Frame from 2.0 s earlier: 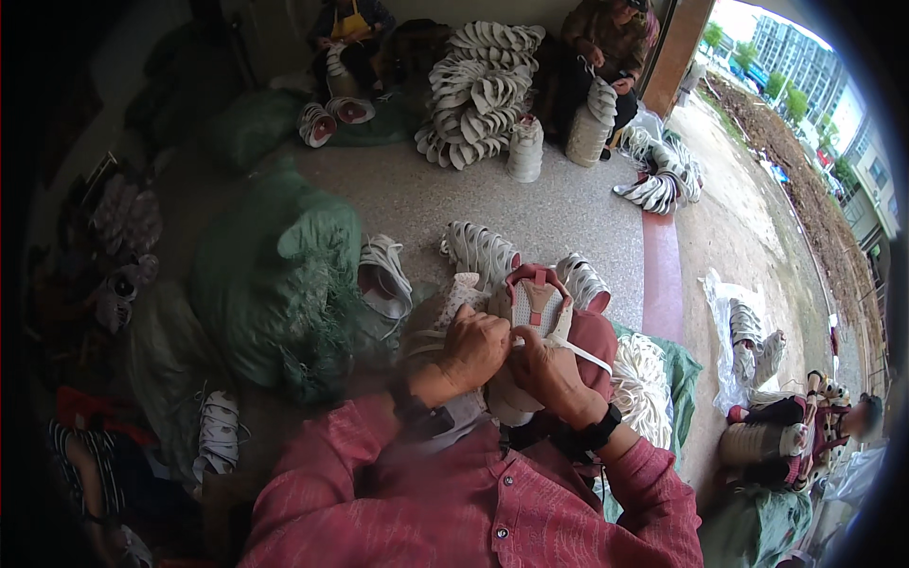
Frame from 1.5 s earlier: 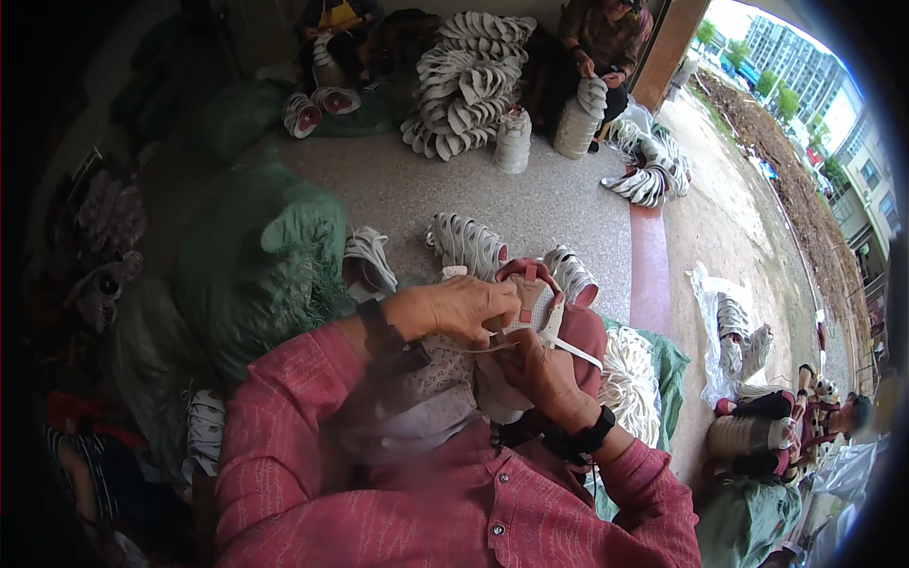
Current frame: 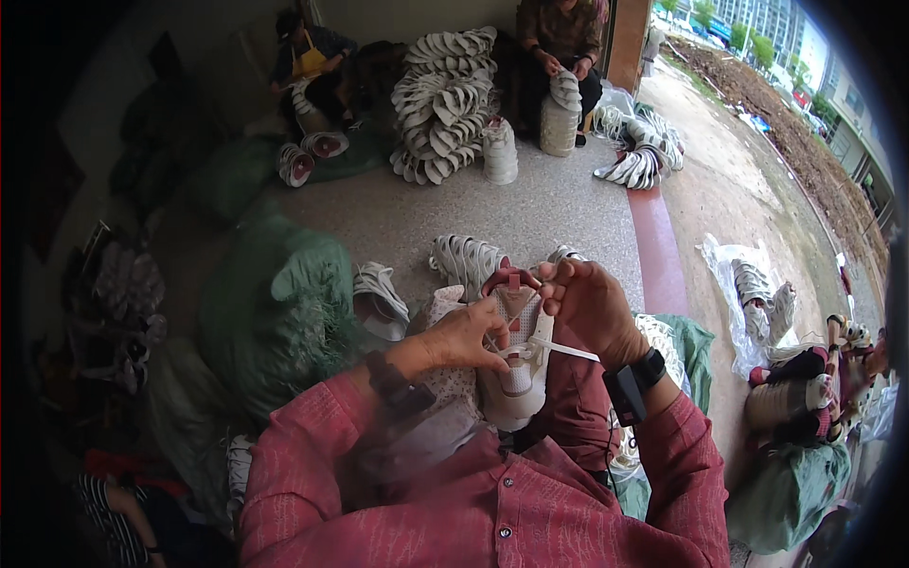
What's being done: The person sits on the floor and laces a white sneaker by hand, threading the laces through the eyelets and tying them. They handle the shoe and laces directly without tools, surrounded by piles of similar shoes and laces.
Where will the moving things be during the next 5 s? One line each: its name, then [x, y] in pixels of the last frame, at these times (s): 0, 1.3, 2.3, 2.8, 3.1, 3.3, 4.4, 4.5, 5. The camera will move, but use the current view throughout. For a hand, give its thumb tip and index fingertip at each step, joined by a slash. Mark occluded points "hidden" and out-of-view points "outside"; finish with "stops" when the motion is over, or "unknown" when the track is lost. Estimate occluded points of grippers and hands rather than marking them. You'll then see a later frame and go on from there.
left hand: [503, 366]/[498, 348] [502, 368]/[520, 343] [342, 284]/[355, 264] [354, 353]/[354, 344] [422, 327]/[422, 315] [467, 311]/[466, 304] [504, 322]/[503, 310] [531, 316]/[537, 302] [531, 334]/[528, 326]
right hand: [576, 263]/[569, 276] [792, 278]/[788, 276] [757, 290]/[754, 284] [753, 292]/[747, 284] [750, 288]/[746, 280] [747, 289]/[749, 293] [698, 288]/[688, 282] [645, 289]/[638, 289] [556, 342]/[550, 352]

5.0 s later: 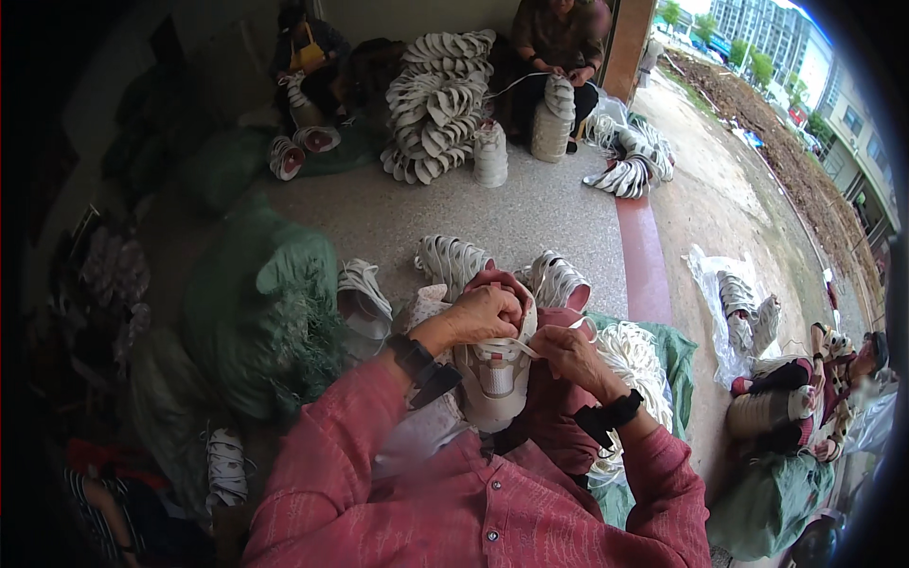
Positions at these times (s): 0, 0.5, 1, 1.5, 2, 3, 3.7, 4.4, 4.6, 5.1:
flat white shoelace: [511, 345] [513, 345] [514, 344] [514, 345] [507, 335] [475, 326] [479, 338] [486, 339] [498, 341] [493, 343]
left hand: [513, 336]/[511, 327] [510, 337]/[514, 330] [512, 338]/[514, 329] [512, 339]/[513, 331] [506, 332]/[506, 326] [258, 216]/[254, 214] [455, 362]/[457, 333] [310, 333]/[319, 331] [274, 347]/[282, 344] [334, 327]/[344, 331]
right hand: [538, 345]/[532, 354] [538, 350]/[526, 343] [533, 341]/[521, 311] [531, 338]/[527, 315] [521, 331]/[514, 314] [526, 316]/[519, 313] [507, 324]/[510, 316] [644, 314]/[639, 317] [699, 348]/[690, 339] [543, 343]/[538, 329]

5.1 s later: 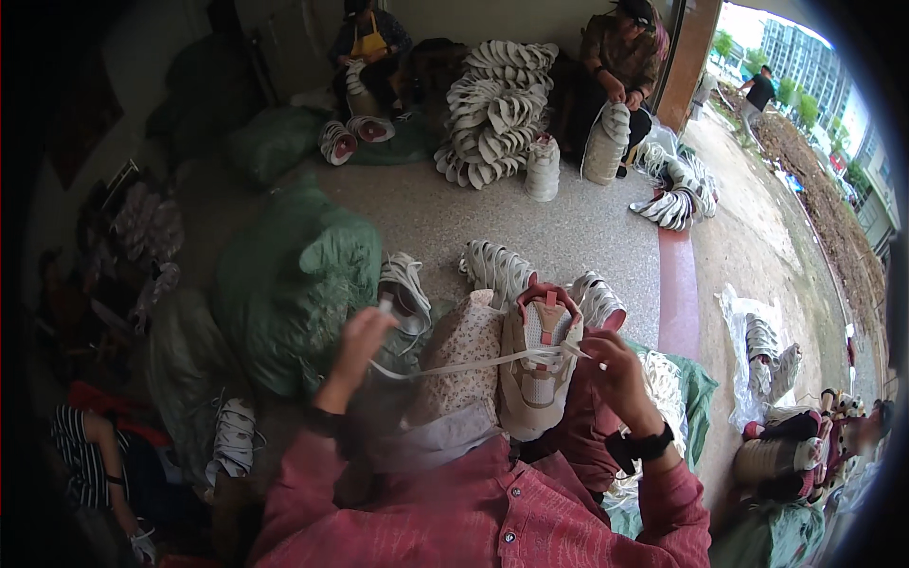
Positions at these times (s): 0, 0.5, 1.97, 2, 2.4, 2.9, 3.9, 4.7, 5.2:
flat white shoelace: [540, 354] [530, 353] [530, 358] [530, 357] [552, 348] [552, 347] [552, 352] [565, 354] [553, 355]
left hand: [383, 316]/[392, 322] [513, 344]/[511, 340] [519, 347]/[514, 329] [520, 348]/[514, 329] [532, 373]/[527, 349] [525, 369]/[525, 359] [560, 308]/[551, 305] [567, 327]/[552, 327] [555, 315]/[548, 320]
right hand: [587, 360]/[584, 346] [533, 363]/[533, 358] [535, 345]/[532, 338] [532, 346]/[529, 338] [635, 302]/[632, 303] [721, 287]/[720, 288] [605, 355]/[604, 349] [771, 366]/[766, 364] [724, 369]/[721, 363]

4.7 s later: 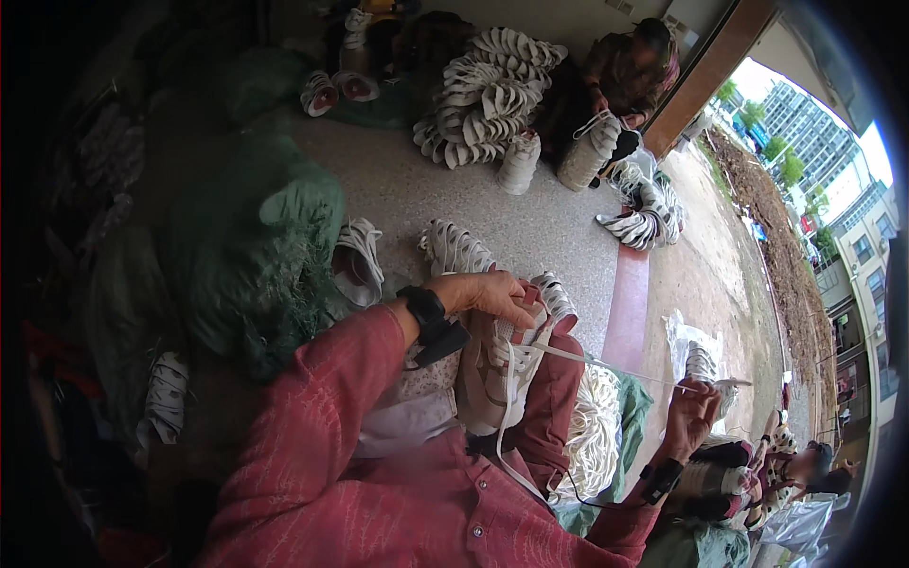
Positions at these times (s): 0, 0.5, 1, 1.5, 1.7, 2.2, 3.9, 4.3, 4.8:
left hand: [536, 327]/[517, 323] [525, 312]/[513, 315] [525, 309]/[519, 312] [535, 315]/[528, 313] [533, 315]/[530, 313] [514, 329]/[527, 315] [491, 334]/[518, 312] [461, 303]/[469, 309] [200, 264]/[225, 245]
right hand: [721, 396]/[717, 393] [674, 390]/[670, 384] [531, 341]/[534, 340] [553, 339]/[554, 340] [550, 321]/[551, 314] [534, 346]/[536, 342] [608, 344]/[605, 341] [625, 379]/[618, 375] [662, 428]/[658, 430]

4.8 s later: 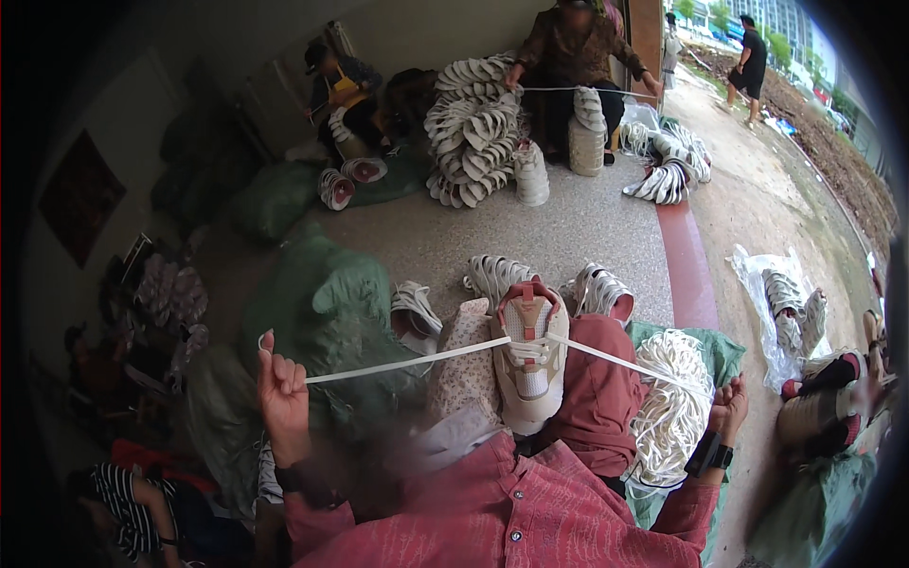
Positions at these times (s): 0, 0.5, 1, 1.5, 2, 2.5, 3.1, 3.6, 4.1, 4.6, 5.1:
left hand: [259, 354]/[272, 338] [455, 339]/[463, 345] [509, 338]/[506, 338] [510, 336]/[507, 333] [516, 334]/[514, 334] [520, 337]/[519, 336] [514, 322]/[521, 293] [518, 341]/[536, 314] [533, 343]/[542, 313] [529, 344]/[542, 317] [532, 315]/[540, 317]
right hand: [741, 373]/[738, 377] [623, 343]/[623, 343] [591, 344]/[596, 342] [594, 344]/[598, 342] [593, 343]/[597, 341] [594, 343]/[597, 341] [594, 344]/[598, 342] [594, 345]/[598, 342] [602, 333]/[598, 328] [542, 347]/[548, 338] [637, 272]/[642, 270]

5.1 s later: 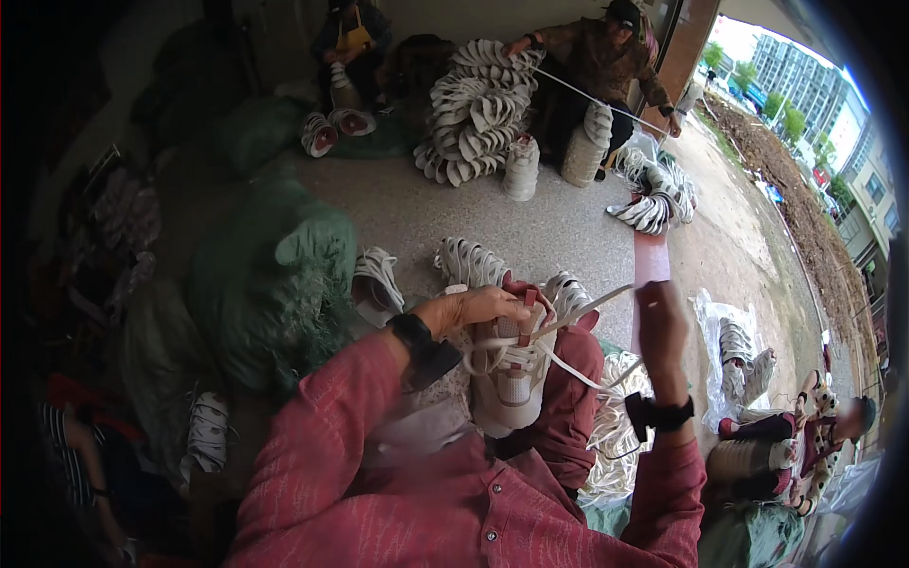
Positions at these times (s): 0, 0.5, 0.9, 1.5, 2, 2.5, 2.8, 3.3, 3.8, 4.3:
left hand: [528, 317]/[529, 318] [528, 319]/[529, 316] [512, 346]/[530, 322] [520, 347]/[532, 323] [521, 344]/[533, 324] [516, 345]/[530, 326] [515, 347]/[530, 327] [513, 344]/[533, 320] [508, 339]/[514, 306] [464, 318]/[457, 313]
right hand: [638, 299]/[642, 298] [682, 344]/[676, 347] [587, 347]/[587, 331] [539, 350]/[540, 346] [535, 351]/[539, 348] [532, 346]/[530, 343] [537, 344]/[539, 337] [533, 343]/[534, 339] [545, 318]/[542, 299] [536, 313]/[530, 308]

